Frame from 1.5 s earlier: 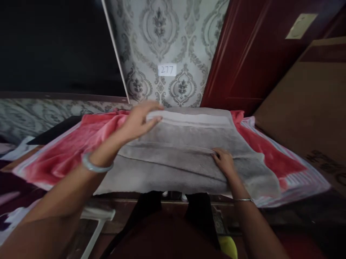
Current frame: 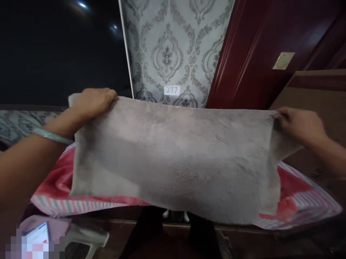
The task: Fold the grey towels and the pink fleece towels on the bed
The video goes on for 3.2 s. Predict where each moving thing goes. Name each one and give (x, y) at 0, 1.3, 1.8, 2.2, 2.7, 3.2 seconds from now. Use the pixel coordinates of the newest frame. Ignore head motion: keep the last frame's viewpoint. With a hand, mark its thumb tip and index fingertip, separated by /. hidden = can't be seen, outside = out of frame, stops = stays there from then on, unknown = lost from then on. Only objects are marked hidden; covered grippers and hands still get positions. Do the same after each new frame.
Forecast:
grey towel with a pale band: (178, 157) (185, 167) (186, 170) (180, 169) (175, 168) (175, 173)
left hand: (112, 95)/(110, 97) (93, 183)/(103, 174) (96, 173)/(102, 170) unknown
right hand: (277, 111)/(279, 110) (262, 191)/(252, 173) unknown

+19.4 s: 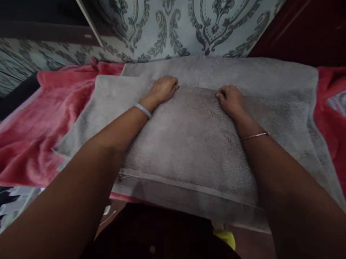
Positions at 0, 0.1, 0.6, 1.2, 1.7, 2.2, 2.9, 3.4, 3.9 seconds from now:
left hand: (178, 86)/(177, 84) (181, 91)/(180, 83) (165, 172)/(178, 154) (116, 172)/(127, 159) (91, 161)/(103, 151) (86, 157)/(97, 151) (84, 157)/(93, 154) (117, 164)/(122, 155) (176, 167)/(184, 161)
right hand: (215, 89)/(215, 93) (213, 92)/(216, 91) (210, 183)/(203, 163) (215, 191)/(212, 173) (218, 185)/(213, 170) (219, 182)/(212, 175) (220, 186)/(216, 184) (241, 184)/(238, 172) (298, 191)/(285, 174)

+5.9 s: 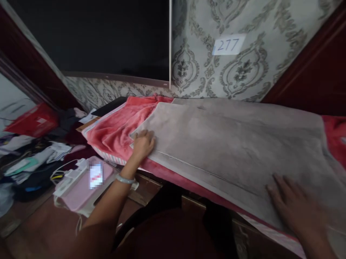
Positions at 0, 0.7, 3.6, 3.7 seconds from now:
left hand: (156, 138)/(154, 134) (192, 148)/(194, 138) (152, 123)/(150, 120) (163, 119)/(160, 115)

